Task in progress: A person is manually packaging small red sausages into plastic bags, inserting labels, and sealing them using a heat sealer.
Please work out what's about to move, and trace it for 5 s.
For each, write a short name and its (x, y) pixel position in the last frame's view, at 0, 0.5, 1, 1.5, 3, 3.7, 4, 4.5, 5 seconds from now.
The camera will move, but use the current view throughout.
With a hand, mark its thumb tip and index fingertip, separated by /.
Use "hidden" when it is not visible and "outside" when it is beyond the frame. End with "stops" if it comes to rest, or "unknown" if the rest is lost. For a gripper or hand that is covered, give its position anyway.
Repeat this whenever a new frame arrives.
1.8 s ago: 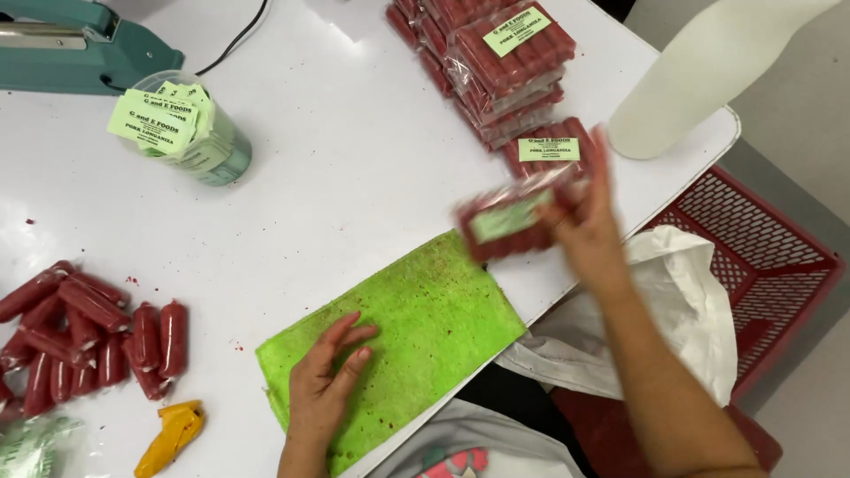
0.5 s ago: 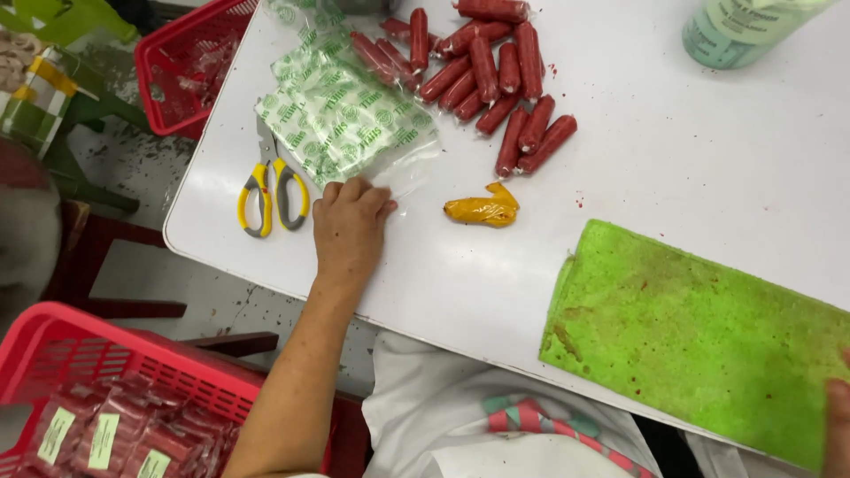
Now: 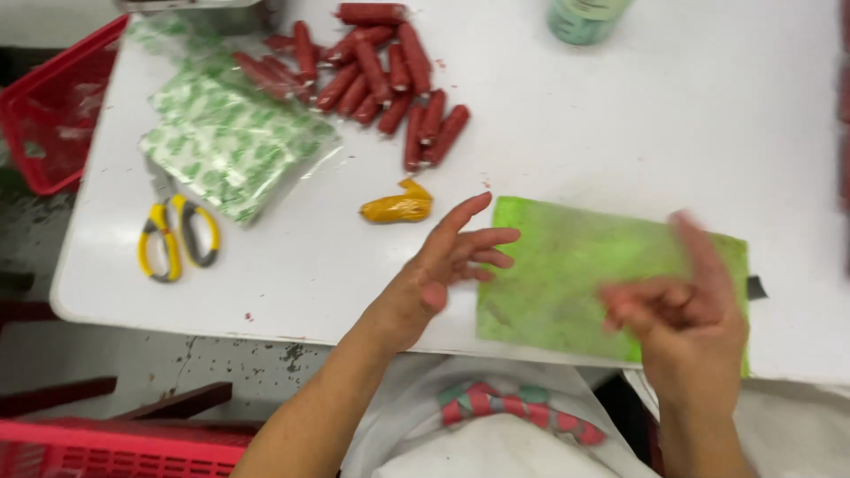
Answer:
clear plastic bag: (591, 272) (655, 242) (640, 267) (648, 278) (653, 265) (654, 258) (634, 261) (624, 277) (643, 264)
bunch of three red sausages: (433, 130) (433, 130) (441, 108) (569, 215) (562, 216) (548, 220) stops
single red sausage: hidden hidden hidden hidden hidden hidden (475, 142) (482, 154) (538, 179)
left hand: (456, 309)/(504, 232) (628, 277)/(602, 292) (455, 135)/(446, 97) (573, 252)/(585, 206) (558, 194)/(563, 182) (410, 66)/(405, 64) (471, 166)/(483, 120) (474, 175)/(485, 133) (536, 190)/(535, 158)
right hand: (614, 305)/(677, 231) (697, 274)/outside (602, 310)/(608, 277) (610, 304)/(601, 294) (605, 307)/(586, 288) (607, 300)/(602, 293) (600, 315)/(580, 292) outside (613, 311)/(615, 289)

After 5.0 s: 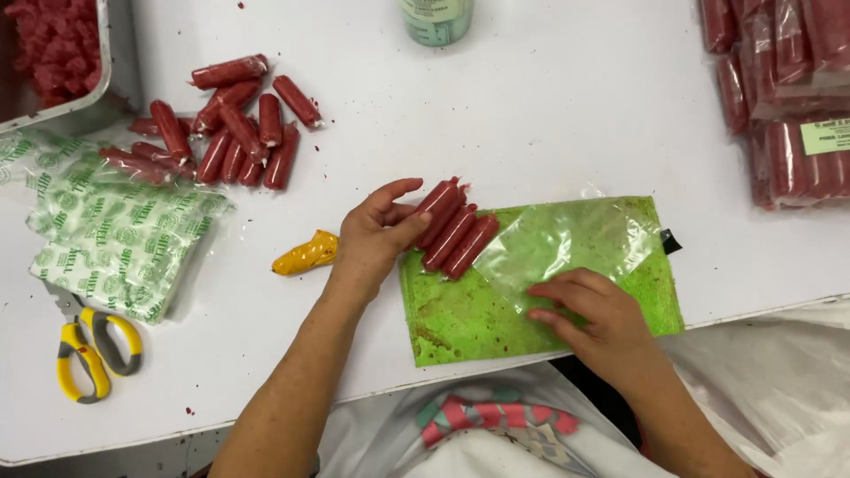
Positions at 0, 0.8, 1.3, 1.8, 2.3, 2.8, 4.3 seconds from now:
clear plastic bag: (564, 250) (564, 246) (558, 243) (574, 263) (559, 251) (540, 237) (505, 274)
bunch of three red sausages: (454, 234) (470, 223) (509, 325) (511, 322) (473, 336) (484, 318) (519, 284)
left hand: (430, 216)/(423, 183) (468, 260)/(486, 212) (472, 295)/(511, 300) (509, 365)/(504, 289) (484, 350)/(497, 304) (493, 349)/(493, 290) (510, 265)/(535, 239)
right hand: (534, 314)/(530, 292) (519, 308)/(512, 288) (525, 311)/(510, 272) (541, 334)/(532, 263) (520, 338)/(485, 273) (524, 326)/(475, 283) (490, 360)/(460, 346)

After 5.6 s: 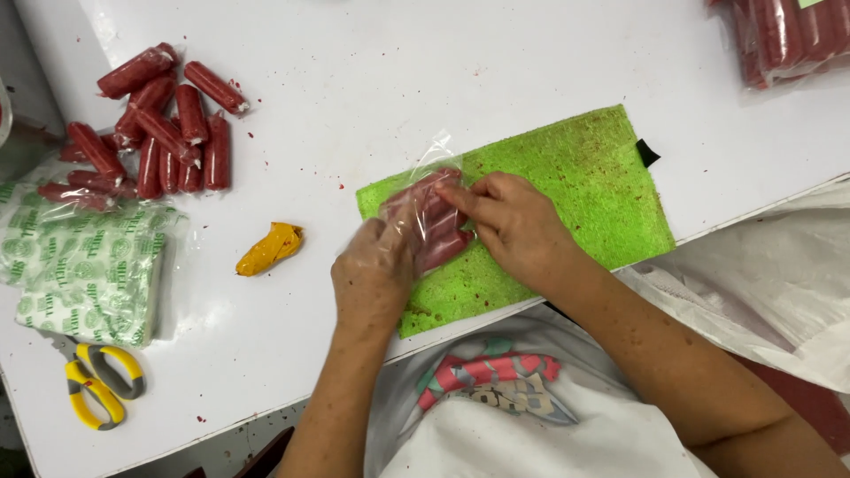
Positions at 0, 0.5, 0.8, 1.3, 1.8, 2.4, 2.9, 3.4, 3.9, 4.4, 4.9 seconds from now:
clear plastic bag: (422, 212) (403, 216) (409, 203) (410, 226) (410, 226) (416, 227) (420, 212) (436, 198) (451, 185) (460, 207) (468, 216)
bunch of three red sausages: (432, 226) (419, 220) (427, 207) (424, 226) (431, 225) (440, 227) (436, 214) (448, 191) (464, 166) (466, 187) (475, 195)
single red sausage: (413, 193) (389, 183) (394, 178) (394, 185) (402, 185) (406, 183) (402, 175) (407, 166) (417, 166) (418, 181) (423, 182)
single red sausage: (215, 88) (215, 88) (215, 88) (215, 88) (245, 79) (358, 290) (424, 208) (443, 197) (461, 166) (461, 183) hidden
left hand: (417, 228)/(413, 202) (407, 260)/(399, 216) (424, 255)/(408, 219) (384, 296)/(412, 250) (221, 77)/(205, 65) (346, 312)/(332, 289) (416, 242)/(417, 220) (431, 250)/(427, 239) (432, 252)/(400, 221) (456, 269)/(450, 223) (500, 243)/(506, 206)
right hand: (470, 214)/(441, 190) (469, 186)/(445, 179) (470, 182)/(441, 167) (444, 212)/(415, 180) (442, 203)/(428, 144) (464, 197)/(458, 150) (472, 193)/(432, 155) (432, 130)/(407, 91) (451, 290)/(425, 209) (507, 250)/(496, 228) (513, 273)/(511, 271)

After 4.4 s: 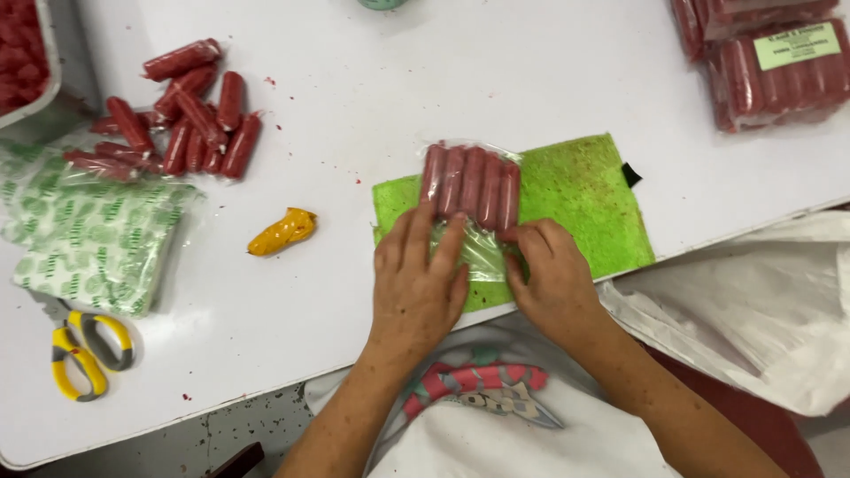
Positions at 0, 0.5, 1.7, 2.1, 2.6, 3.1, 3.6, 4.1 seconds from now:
clear plastic bag: (469, 206) (475, 215) (464, 244) (456, 252) (457, 248) (463, 245) (478, 233) (464, 230)
bunch of three red sausages: (475, 187) (483, 196) (485, 232) (476, 248) (476, 245) (481, 243) (493, 238) (496, 237)
single red sausage: (433, 178) (433, 181) (448, 208) (455, 210) (454, 209) (458, 208) (475, 201) (495, 192)
single red sausage: (471, 185) hidden (478, 228) (474, 244) (473, 243) (476, 241) hidden hidden
left hand: (460, 262)/(462, 212) (501, 244)/(510, 208) (364, 287)/(354, 257) (395, 285)/(345, 246) (404, 273)/(413, 249) (458, 246)/(442, 217) (463, 222)/(455, 187) (383, 286)/(349, 240)
right hand: (507, 252)/(498, 229) (512, 270)/(510, 268) (494, 239)/(486, 175) (480, 281)/(499, 190) (479, 308)/(485, 183) (482, 313)/(462, 186) (481, 293)/(456, 193) (466, 225)/(455, 114)

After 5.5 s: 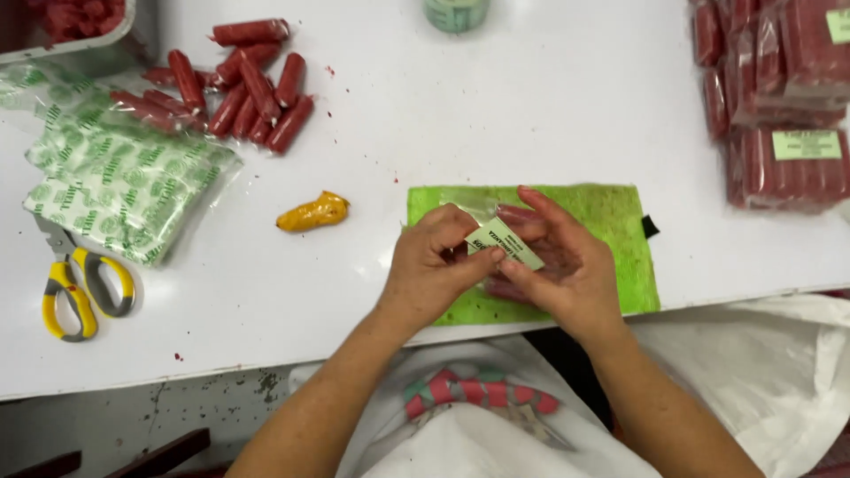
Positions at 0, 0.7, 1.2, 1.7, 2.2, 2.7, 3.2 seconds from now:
clear plastic bag: (491, 252) (505, 256) (515, 256) (513, 258) (519, 254) (515, 258) (508, 268)
bunch of three red sausages: (521, 262) (537, 261) (541, 261) (535, 261) (529, 263) (525, 264) (536, 278)
light green paper label: (503, 247) (450, 249) (477, 255) (483, 251) (529, 253) (533, 261) (536, 266)
left hand: (499, 243)/(487, 235) (440, 253)/(428, 252) (473, 258)/(463, 260) (482, 260)/(470, 263) (522, 259)/(509, 261) (480, 266)/(494, 222) (456, 302)/(452, 300)
right hand: (501, 265)/(540, 178) (532, 323)/(542, 205) (540, 323)/(552, 199) (426, 354)/(446, 257) (521, 305)/(544, 205) (507, 317)/(506, 215) (486, 218)/(480, 220)

